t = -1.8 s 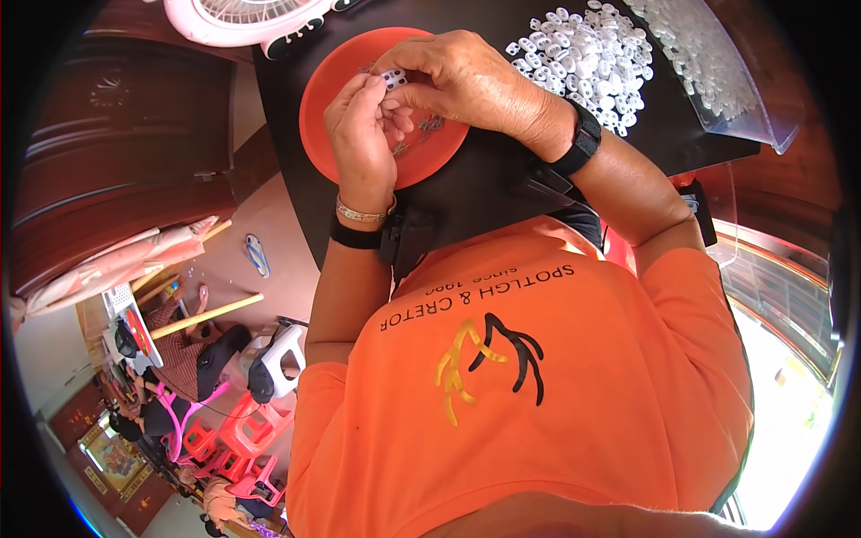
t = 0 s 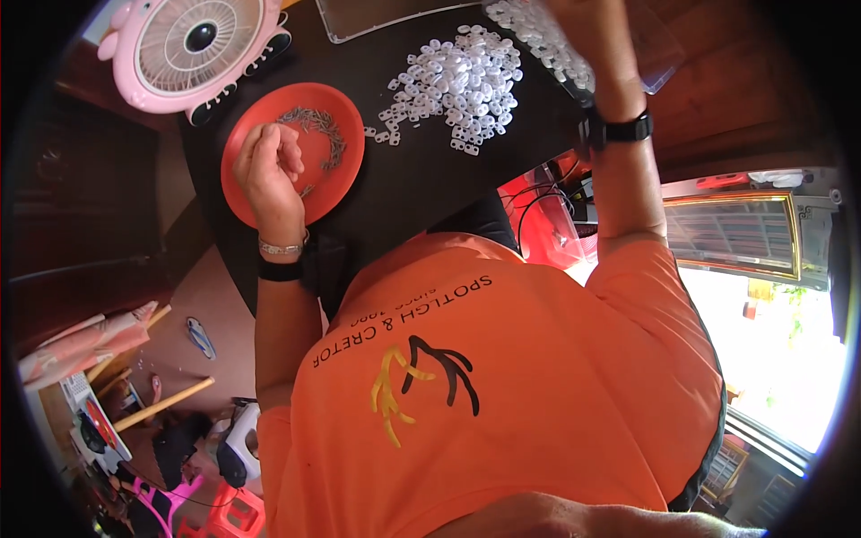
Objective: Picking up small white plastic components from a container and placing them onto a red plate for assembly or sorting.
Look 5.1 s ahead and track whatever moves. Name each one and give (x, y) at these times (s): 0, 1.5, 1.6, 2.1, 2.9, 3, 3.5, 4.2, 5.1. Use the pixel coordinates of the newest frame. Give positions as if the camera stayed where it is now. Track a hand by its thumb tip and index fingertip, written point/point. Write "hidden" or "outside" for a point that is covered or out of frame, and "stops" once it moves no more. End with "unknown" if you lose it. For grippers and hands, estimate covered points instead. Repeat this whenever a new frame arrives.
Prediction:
white plastic clip half: hidden (334, 107) (324, 114) (269, 120) (253, 126) (257, 123) (288, 121) (297, 124) (298, 126)
left hand: (268, 127)/(289, 134) (287, 117)/(302, 126) (292, 118)/(308, 125) (270, 122)/(285, 132) (248, 128)/(264, 130) (253, 127)/(270, 129) (285, 122)/(300, 129) (295, 125)/(307, 136) (295, 126)/(306, 139)
right hand: outside (348, 108)/(343, 101) (334, 110)/(330, 104) (277, 117)/(281, 112) (301, 115)/(291, 115) (292, 106)/(286, 102) (290, 102)/(296, 109) (295, 109)/(300, 119) (296, 113)/(300, 120)

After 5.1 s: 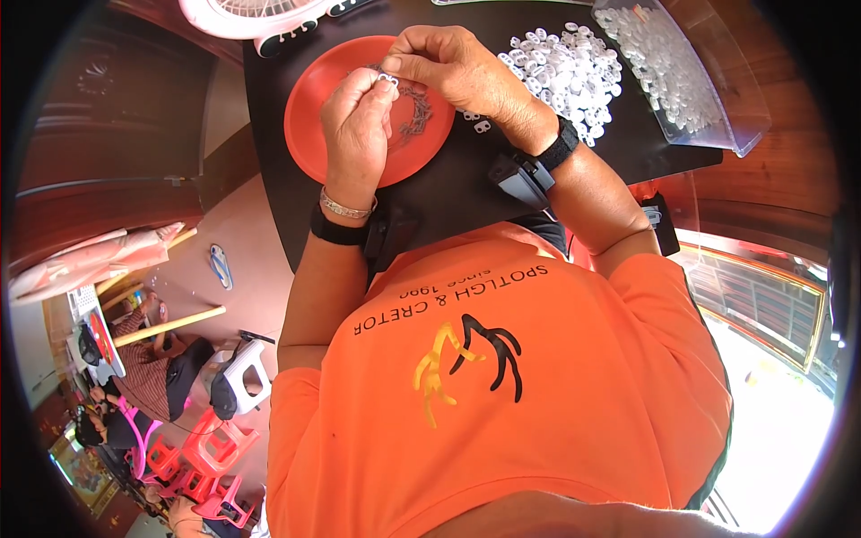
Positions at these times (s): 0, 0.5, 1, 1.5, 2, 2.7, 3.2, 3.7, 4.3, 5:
white plastic clip half: (387, 79) (385, 78) (386, 83) (384, 83) (383, 82) (334, 70) (344, 161) (347, 176) (377, 164) (398, 166)
small metal pin: hidden hidden hidden (387, 74) (384, 76) (334, 59) (346, 151) (349, 167) (381, 154) (403, 157)
left hand: (385, 79)/(394, 95) (384, 83)/(392, 95) (386, 85)/(393, 98) (382, 85)/(391, 97) (379, 82)/(391, 96) (331, 73)/(349, 79) (341, 159)/(359, 166) (340, 180)/(358, 184) (373, 167)/(386, 174) (389, 168)/(407, 177)
right hand: (388, 65)/(389, 74) (387, 63)/(390, 71) (389, 68)/(393, 75) (388, 55)/(398, 74) (386, 69)/(387, 74) outside (474, 108)/(470, 88) (490, 101)/(489, 91) (541, 70)/(534, 60) (530, 76)/(528, 64)

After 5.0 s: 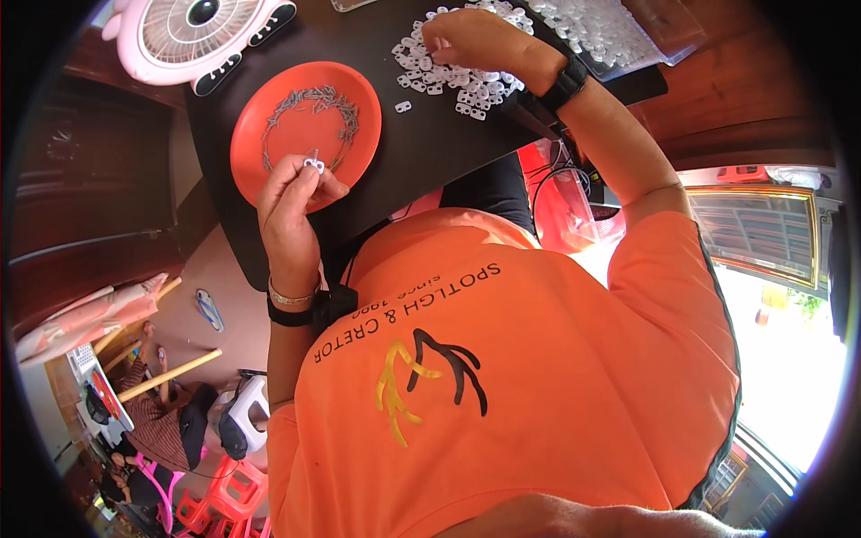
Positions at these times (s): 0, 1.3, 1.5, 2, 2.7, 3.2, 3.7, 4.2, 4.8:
white plastic clip half: (313, 164) (287, 168) (295, 170) (298, 175) (299, 172) (305, 179) (308, 180) (305, 181) hidden
small metal pin: (316, 155) (289, 159) (296, 160) hidden hidden hidden hidden hidden hidden
white plastic clip half: (441, 44) (303, 140) (301, 148) (299, 164) (297, 161) (304, 170) (306, 173) (305, 177) hidden
left hand: (306, 168)/(325, 173) (285, 171)/(296, 185) (291, 172)/(302, 187) (296, 171)/(306, 191) (289, 175)/(312, 183) (287, 171)/(305, 182) (286, 175)/(306, 188) (290, 174)/(310, 192) (271, 181)/(297, 179)
right hand: (437, 53)/(434, 43) (309, 131)/(295, 131) (309, 141)/(294, 139) (310, 158)/(296, 156) (316, 182)/(292, 160) (313, 195)/(295, 166) (309, 194)/(300, 169) (314, 193)/(307, 176) outside

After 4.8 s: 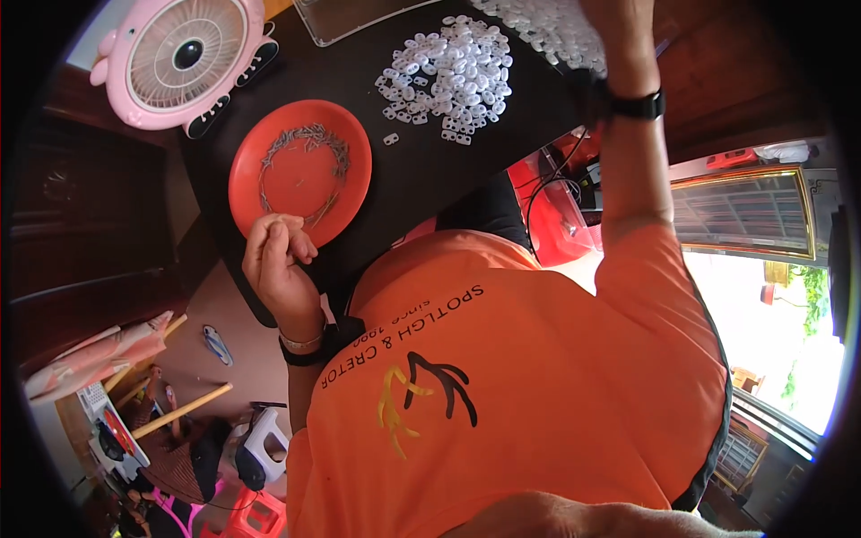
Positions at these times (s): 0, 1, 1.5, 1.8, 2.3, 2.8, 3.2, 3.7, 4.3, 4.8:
white plastic clip half: (390, 139) (390, 139) (374, 143) (323, 214) (302, 237) (278, 246) (279, 245) (284, 238) (303, 220) (302, 225)
left hand: (273, 223)/(296, 219) (288, 223)/(310, 227) (302, 219)/(322, 220) (332, 217)/(340, 228) (300, 241)/(314, 246) (275, 249)/(290, 254) (277, 248)/(292, 255) (283, 239)/(298, 247) (300, 224)/(315, 229) (306, 228)/(317, 241)
right hand: outside (410, 96)/(404, 88) (378, 143)/(378, 134) (337, 215)/(343, 206) (368, 79)/(369, 74) (356, 108)/(358, 101) (302, 181)/(299, 171) (290, 169)/(284, 165) (300, 198)/(308, 206) (302, 215)/(312, 214)

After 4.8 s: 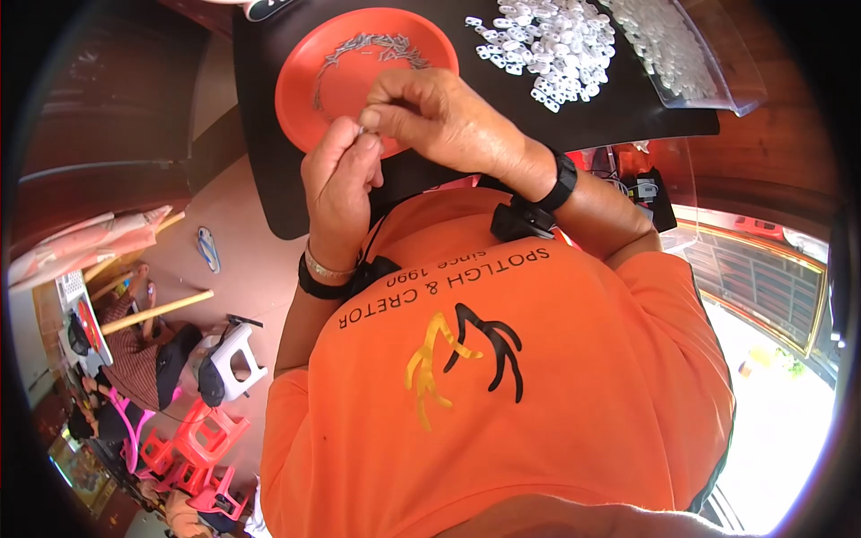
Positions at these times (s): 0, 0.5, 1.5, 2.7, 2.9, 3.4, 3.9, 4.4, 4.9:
white plastic clip half: (363, 130) (341, 138) (349, 131) (348, 130) (349, 129) (352, 129) (356, 126) (356, 126) (363, 130)
white plastic clip half: hidden hidden hidden (353, 105) (354, 108) (352, 117) (355, 115) (356, 118) (367, 124)
left hand: (368, 135)/(374, 154) (338, 137)/(350, 151) (347, 131)/(359, 148) (342, 131)/(351, 149) (347, 133)/(355, 150) (348, 132)/(360, 149) (340, 118)/(367, 126) (330, 118)/(360, 132) (340, 117)/(367, 136)
right hand: (368, 119)/(377, 123) (480, 23)/(483, 22) (511, 19)/(511, 14) (369, 103)/(357, 96) (371, 106)/(358, 99) (366, 125)/(357, 116) (368, 140)/(358, 112) (362, 141)/(352, 114) (377, 139)/(373, 118)

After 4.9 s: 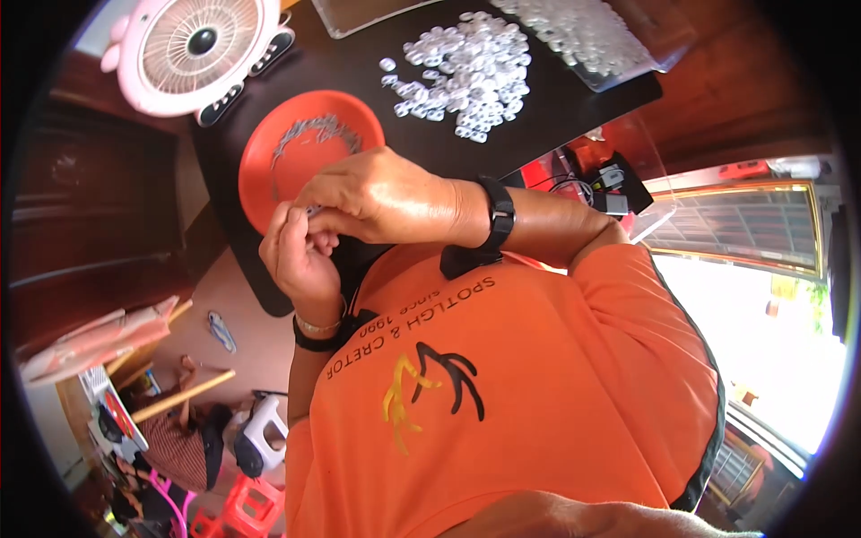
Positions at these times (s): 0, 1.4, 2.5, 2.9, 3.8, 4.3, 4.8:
white plastic clip half: hidden hidden (315, 200) (298, 206) (272, 217) (291, 202) (298, 199)
left hand: (291, 207)/(318, 217) (282, 221)/(309, 226) (304, 205)/(320, 207) (298, 208)/(311, 217) (268, 220)/(283, 223) (286, 204)/(302, 211) (293, 202)/(307, 211)
right hand: (324, 220)/(315, 203) (397, 74)/(404, 68) (335, 206)/(322, 189) (323, 196)/(306, 190) (311, 133)/(315, 125) (291, 174)/(294, 180) (292, 185)/(300, 192)

